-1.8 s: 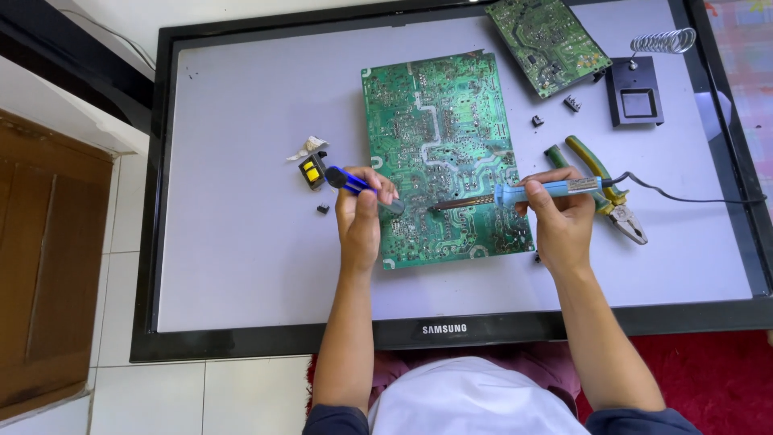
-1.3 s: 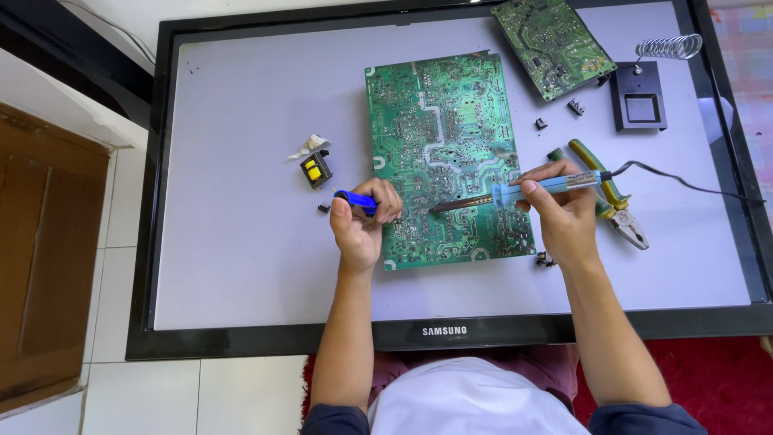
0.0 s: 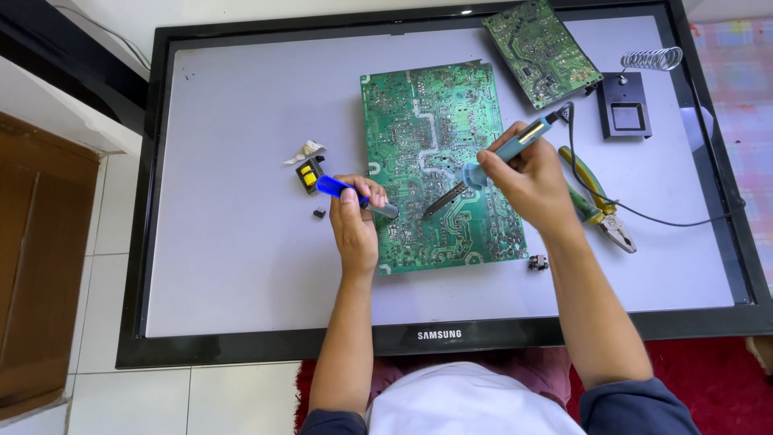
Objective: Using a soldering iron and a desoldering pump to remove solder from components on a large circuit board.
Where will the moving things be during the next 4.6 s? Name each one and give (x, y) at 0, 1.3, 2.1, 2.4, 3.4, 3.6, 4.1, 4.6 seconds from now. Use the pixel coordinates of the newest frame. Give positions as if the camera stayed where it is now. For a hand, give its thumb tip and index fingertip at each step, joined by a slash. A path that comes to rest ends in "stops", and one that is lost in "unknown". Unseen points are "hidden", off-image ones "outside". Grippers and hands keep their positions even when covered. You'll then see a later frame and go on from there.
light blue soldering iron: (488, 166) (451, 134) (473, 147) (488, 161) (536, 190) (543, 188) (510, 188) (501, 188)
blue desoldering pump: (356, 197) (356, 199) (355, 202) (366, 201) (397, 195) (410, 202) (363, 204) (372, 205)
left hand: (345, 189)/(368, 196) (351, 193)/(372, 199) (340, 192)/(359, 198) (350, 192)/(374, 197) (405, 196)/(410, 195) (433, 198)/(423, 194) (357, 217)/(381, 208) (370, 197)/(390, 218)
right hand: (482, 156)/(488, 154) (442, 117)/(455, 100) (470, 125)/(485, 112) (492, 140)/(509, 133) (555, 172)/(573, 176) (565, 168)/(582, 174) (528, 170)/(543, 173) (517, 168)/(534, 169)

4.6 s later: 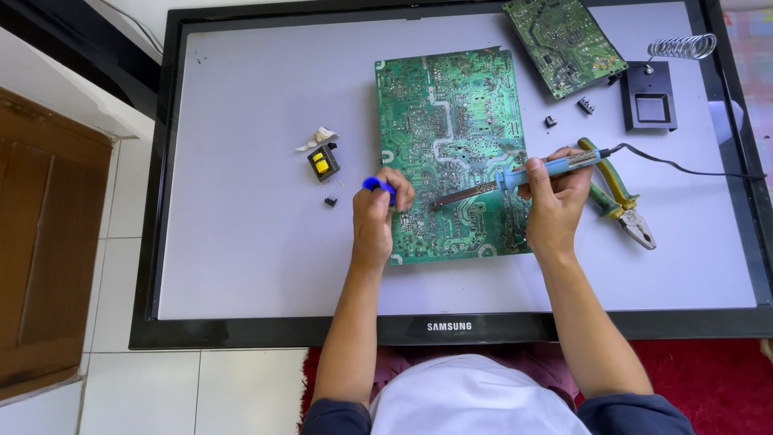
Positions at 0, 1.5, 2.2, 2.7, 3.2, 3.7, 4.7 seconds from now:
light blue soldering iron: (518, 179) (485, 162) (469, 158) (516, 174) (529, 192) (541, 178) (497, 152)
blue desoldering pump: (386, 193) (370, 184) (358, 183) (381, 184) (393, 185) (403, 183) (364, 190)
left hand: (385, 185)/(404, 207) (366, 179)/(386, 187) (343, 178)/(361, 175) (371, 177)/(388, 176) (387, 180)/(403, 181) (426, 182)/(424, 179) (350, 181)/(382, 204)
right hand: (536, 158)/(554, 160) (481, 148)/(508, 137) (461, 154)/(485, 140) (528, 160)/(544, 157) (540, 185)/(557, 176) (557, 163)/(571, 162) (503, 137)/(517, 123)

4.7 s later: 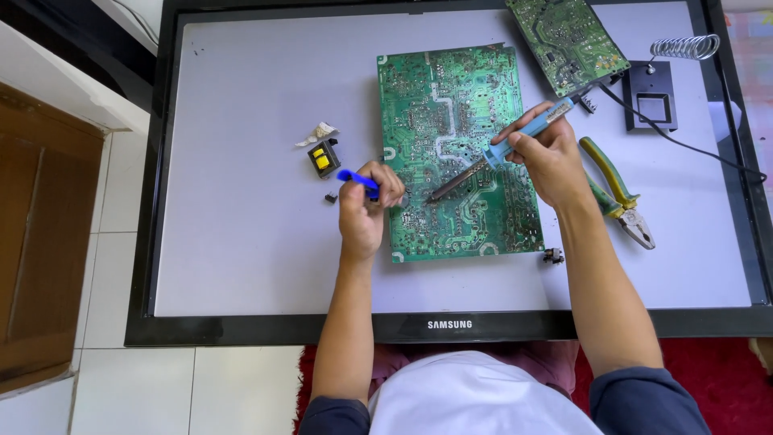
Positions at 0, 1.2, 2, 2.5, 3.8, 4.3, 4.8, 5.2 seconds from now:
light blue soldering iron: (501, 150) (488, 139) (484, 137) (491, 139) (503, 165) (510, 184) (514, 192) (513, 182)
left hand: (354, 178)/(385, 202) (358, 173)/(378, 183) stops
right hand: (508, 135)/(521, 121) (492, 120)/(505, 112) (487, 120)/(494, 110) (497, 115)/(504, 112) (513, 151)/(527, 145) (520, 173)/(538, 170) (531, 183)/(544, 181) (535, 168)/(543, 167)

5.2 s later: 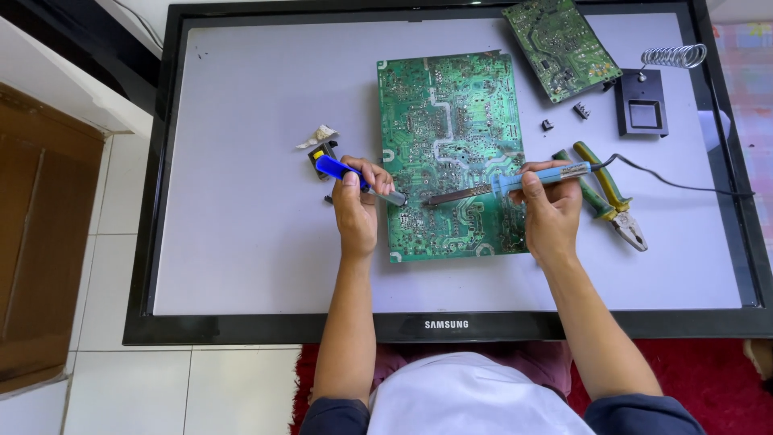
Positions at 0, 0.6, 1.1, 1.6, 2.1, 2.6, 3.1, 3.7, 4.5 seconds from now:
light blue soldering iron: (507, 184) (506, 182) (453, 177) (468, 161) (509, 189) (535, 187) (544, 178) (505, 169) (485, 147)
blue desoldering pump: (360, 181) (361, 181) (352, 185) (357, 184) (376, 183) (400, 180) (390, 182) (381, 190) (362, 178)
left hand: (351, 173)/(372, 184) (352, 172)/(373, 184) (338, 175)/(359, 184) (346, 177)/(367, 186) (369, 176)/(388, 185) (400, 177)/(415, 184) (414, 181)/(414, 179) (369, 180)/(395, 203) (350, 169)/(370, 176)
right hand: (529, 170)/(537, 169) (515, 170)/(528, 167) (445, 180)/(453, 164) (457, 156)/(480, 147) (517, 178)/(522, 170) (544, 181)/(552, 172) (561, 170)/(568, 165) (517, 158)/(527, 152) (494, 136)/(496, 127)

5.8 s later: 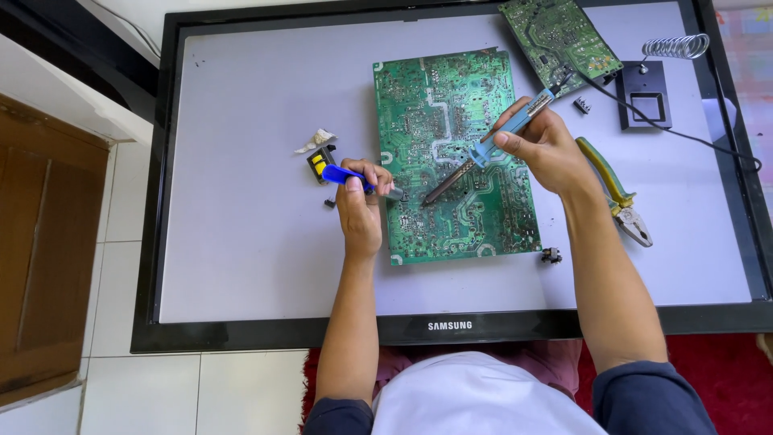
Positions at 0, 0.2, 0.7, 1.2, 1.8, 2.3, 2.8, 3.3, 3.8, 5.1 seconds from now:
light blue soldering iron: (488, 146) (484, 150) (490, 154) (497, 155) (475, 136) (433, 128) (443, 143) (486, 157) (524, 177) (508, 165)
blue desoldering pump: (362, 184) (362, 182) (361, 183) (360, 183) (360, 184) (359, 183) (358, 183) (357, 184) (381, 187) (369, 199)
left hand: (352, 177)/(373, 184) (351, 176)/(374, 183) (348, 175)/(370, 184) (346, 176)/(370, 185) (348, 178)/(370, 186) (349, 177)/(368, 184) (347, 176)/(366, 184) (341, 176)/(364, 184) (370, 180)/(394, 188) (334, 194)/(383, 216)
right hand: (495, 139)/(498, 126) (486, 146)/(487, 132) (496, 140)/(498, 134) (504, 139)/(507, 132) (478, 118)/(486, 112) (423, 117)/(431, 112) (440, 144)/(437, 135) (492, 151)/(495, 138) (534, 168)/(537, 159) (516, 154)/(523, 151)

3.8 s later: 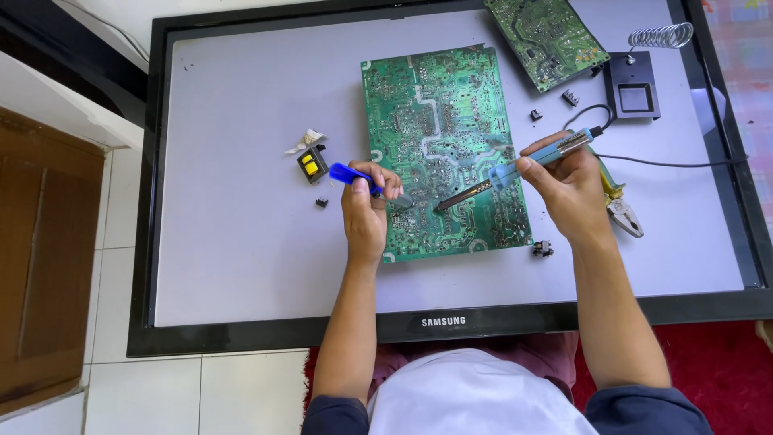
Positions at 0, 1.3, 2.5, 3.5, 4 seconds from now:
light blue soldering iron: (512, 170) (496, 160) (432, 143) (400, 170) (384, 166)
blue desoldering pump: (368, 185) (357, 197) (345, 179) (330, 179) (331, 179)
left hand: (358, 178)/(382, 185) (322, 193)/(373, 214) (333, 170)/(355, 176) (312, 170)/(334, 174) (311, 170)/(333, 175)
right hand: (521, 161)/(525, 152) (504, 148)/(511, 145) (425, 140)/(445, 131) (398, 182)/(398, 173) (385, 189)/(387, 170)

